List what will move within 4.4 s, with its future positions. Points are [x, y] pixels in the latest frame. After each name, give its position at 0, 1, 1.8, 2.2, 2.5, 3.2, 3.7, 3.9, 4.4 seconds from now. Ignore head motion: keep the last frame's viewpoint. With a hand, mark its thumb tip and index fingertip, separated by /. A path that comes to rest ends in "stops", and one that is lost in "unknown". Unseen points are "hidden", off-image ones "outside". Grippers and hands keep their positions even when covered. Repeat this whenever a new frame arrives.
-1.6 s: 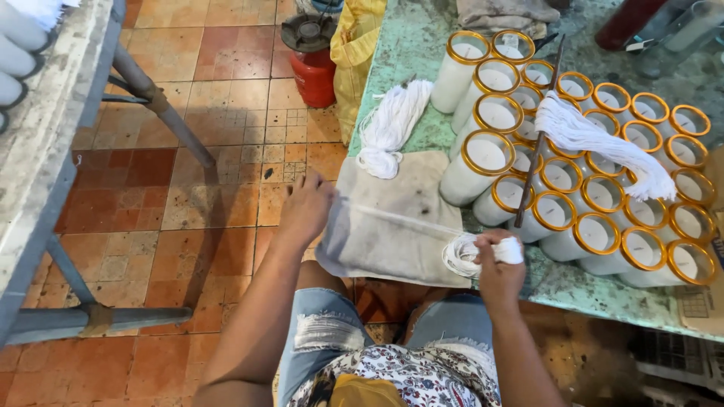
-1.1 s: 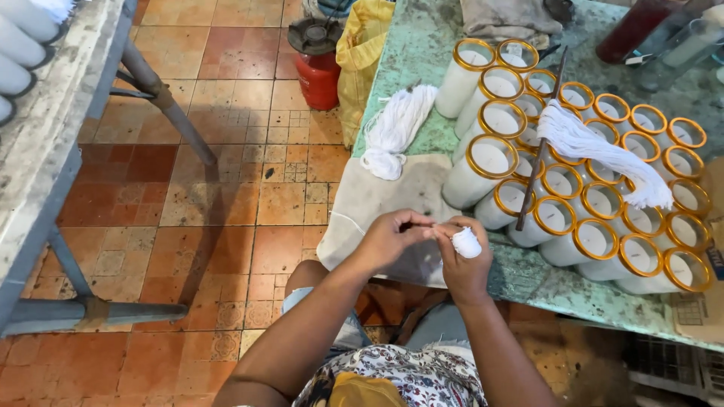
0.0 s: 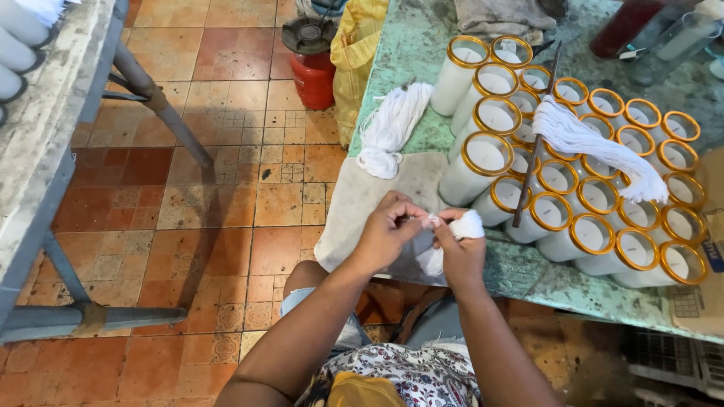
bundle of white wick strings: [455, 235] [494, 246] [464, 243] stops
single white wick string: [431, 220] [455, 221] hidden hidden hidden hidden hidden hidden hidden
single white wick string: hidden hidden hidden [303, 156] [346, 211] [416, 204] [405, 226] [413, 213] [418, 205]
left hand: [427, 222]/[426, 219] [414, 219]/[418, 216] [370, 174]/[370, 174] [238, 120]/[230, 124] [411, 227]/[414, 225] [363, 196]/[366, 191] [339, 211]/[339, 207] [360, 204]/[363, 202] [356, 197]/[355, 198]
right hand: [435, 220]/[439, 217] [498, 242]/[491, 207] [434, 220]/[428, 207] [437, 223]/[437, 209] [423, 237]/[440, 204] [479, 216]/[472, 216] [483, 219]/[476, 216] stops

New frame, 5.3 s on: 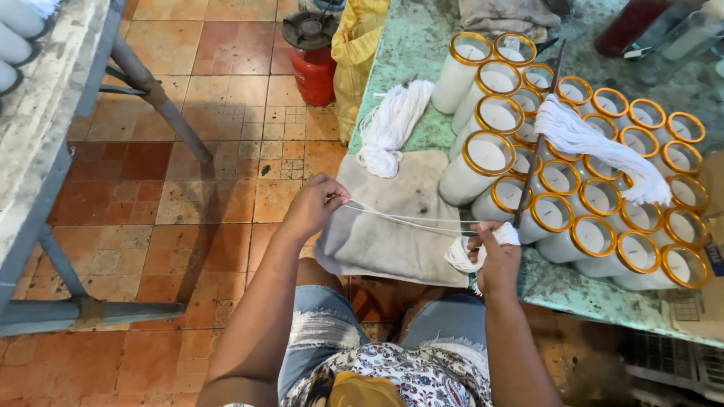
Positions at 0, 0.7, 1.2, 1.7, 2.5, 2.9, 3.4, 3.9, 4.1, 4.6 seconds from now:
bundle of white wick strings: [481, 246] [482, 256] [447, 238] [417, 273] [442, 234] [435, 236] [475, 237] [454, 231] stops
single white wick string: [407, 220] [407, 213] [343, 223] [346, 221] [417, 214] [418, 213] [424, 221] hidden hidden hidden
left hand: [347, 201]/[346, 199] [332, 201]/[330, 199] [424, 229]/[428, 211] [426, 239]/[425, 234] [416, 216]/[415, 216] [415, 215]/[417, 208] [399, 213]/[401, 210] [369, 173]/[379, 172] stops
right hand: [482, 223]/[478, 224] [488, 234]/[487, 233] [417, 225]/[415, 224] [416, 229]/[417, 235] [421, 218]/[422, 213] [444, 206]/[436, 211] [493, 211]/[492, 191] [425, 220]/[441, 197] stops

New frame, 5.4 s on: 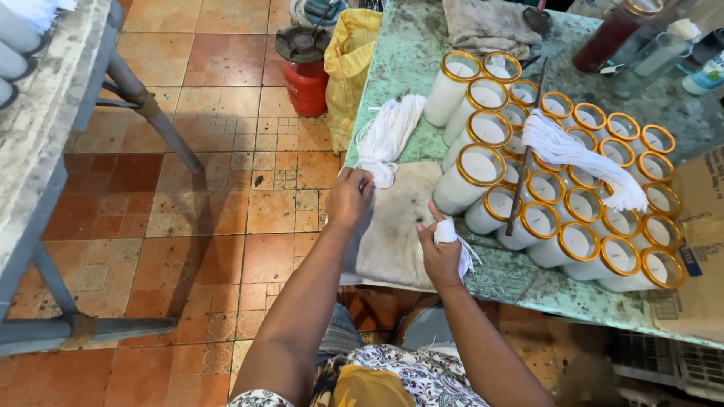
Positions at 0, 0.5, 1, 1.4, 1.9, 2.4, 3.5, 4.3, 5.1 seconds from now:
bundle of white wick strings: [449, 237] [452, 237] [448, 238] [441, 244] [440, 250] [440, 249] [436, 221] [423, 222] [414, 220]
single white wick string: hidden hidden [308, 219] [416, 217] [392, 233] [396, 223] [402, 199] [397, 188] [402, 189]
left hand: [370, 185]/[369, 183] [348, 178]/[347, 179] [385, 229]/[398, 224] [391, 214]/[395, 208] [335, 232]/[336, 228] [344, 220]/[344, 218] [404, 204]/[403, 199] [392, 190]/[392, 186] [401, 193]/[401, 186]
right hand: [420, 227]/[433, 204] [424, 229]/[437, 206] [415, 241]/[431, 206] [447, 225]/[449, 228] [466, 224]/[461, 217] [462, 221]/[455, 216] [404, 199]/[406, 194] [402, 191]/[402, 193] [426, 177]/[413, 175]

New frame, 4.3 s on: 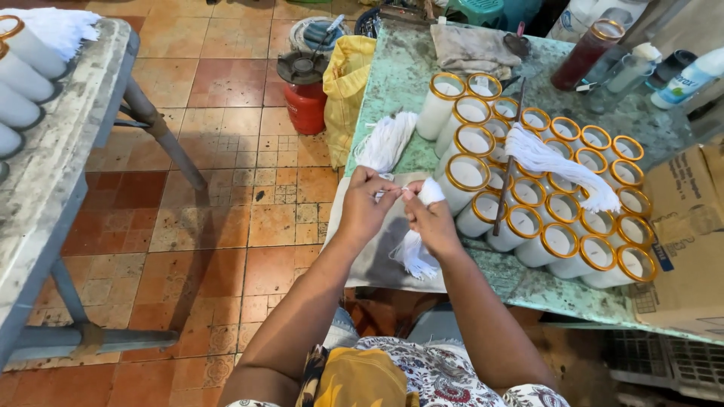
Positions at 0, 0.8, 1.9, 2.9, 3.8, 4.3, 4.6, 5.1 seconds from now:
bundle of white wick strings: [424, 220] [416, 218] [438, 214] [437, 218] [429, 215] [422, 222] [430, 229] [440, 245]
single white wick string: hidden hidden hidden hidden hidden [392, 216] [405, 230] [385, 226]
left hand: [396, 191]/[396, 188] [404, 194]/[404, 187] [368, 183]/[367, 177] [366, 187]/[365, 189] [366, 191]/[359, 183] [389, 217]/[389, 214] [416, 233]/[414, 227] [332, 209]/[334, 206]
right hand: [405, 192]/[405, 195] [427, 179]/[415, 178] [415, 204]/[426, 187] [415, 207]/[422, 193] [407, 205]/[416, 189] [385, 223]/[388, 210] [405, 236]/[405, 244] [470, 232]/[468, 230]

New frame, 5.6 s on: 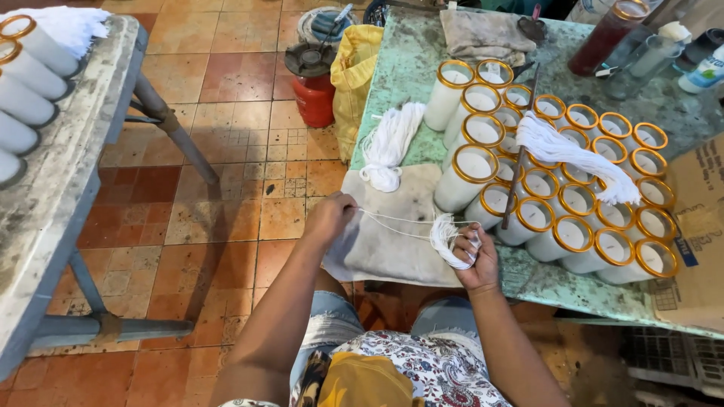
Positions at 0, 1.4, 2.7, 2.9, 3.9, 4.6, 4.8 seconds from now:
bundle of white wick strings: [449, 241] [421, 247] [435, 220] [419, 234] [457, 239] stops
single white wick string: [396, 223] [434, 222] [429, 196] [423, 201] hidden hidden hidden
single white wick string: hidden hidden hidden hidden hidden [362, 171] [316, 157]
left hand: [353, 212]/[355, 210] [434, 222]/[434, 216] [426, 199]/[425, 194] [425, 194]/[425, 188] [375, 184]/[371, 183] [338, 170]/[339, 178] [252, 138]/[254, 148]
right hand: [479, 229]/[476, 225] [416, 213]/[411, 207] [454, 186]/[446, 196] [419, 237]/[413, 233] [417, 217]/[423, 196] stops

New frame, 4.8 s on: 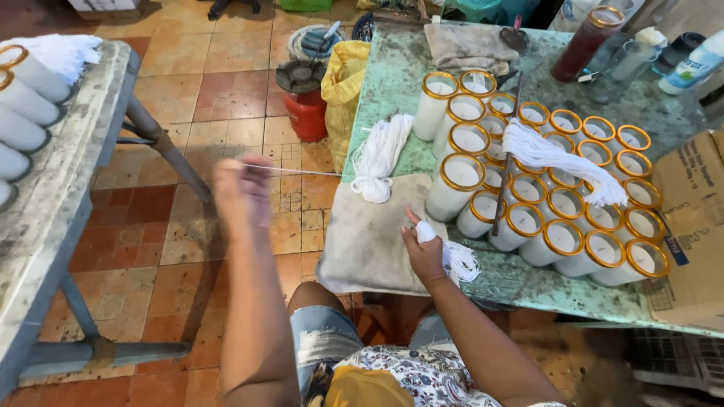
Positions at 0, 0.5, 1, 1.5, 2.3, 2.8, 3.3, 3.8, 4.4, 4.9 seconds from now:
bundle of white wick strings: [445, 248] [440, 249] [440, 258] [437, 258] [437, 258] [461, 238] [442, 227] [415, 246] [436, 234] [423, 233]
single white wick string: [300, 172] [401, 232] [400, 222] [398, 239] [395, 229] [384, 226] [408, 218] [406, 213] stops
left hand: [236, 157]/[238, 166] [401, 238]/[404, 236] [353, 216]/[354, 214] [359, 247]/[359, 245] [342, 216]/[343, 216] [311, 215]/[313, 219] [409, 223]/[409, 216] [399, 214]/[402, 210] [403, 213]/[402, 209] [405, 213]/[406, 208]
right hand: [404, 229]/[409, 210] [386, 248]/[396, 215] [458, 231]/[452, 230] [463, 232]/[458, 227] [462, 234]/[459, 230] [437, 228]/[438, 228] [412, 221]/[413, 218] [402, 217]/[405, 216] [415, 211]/[417, 207] [438, 200]/[431, 211]

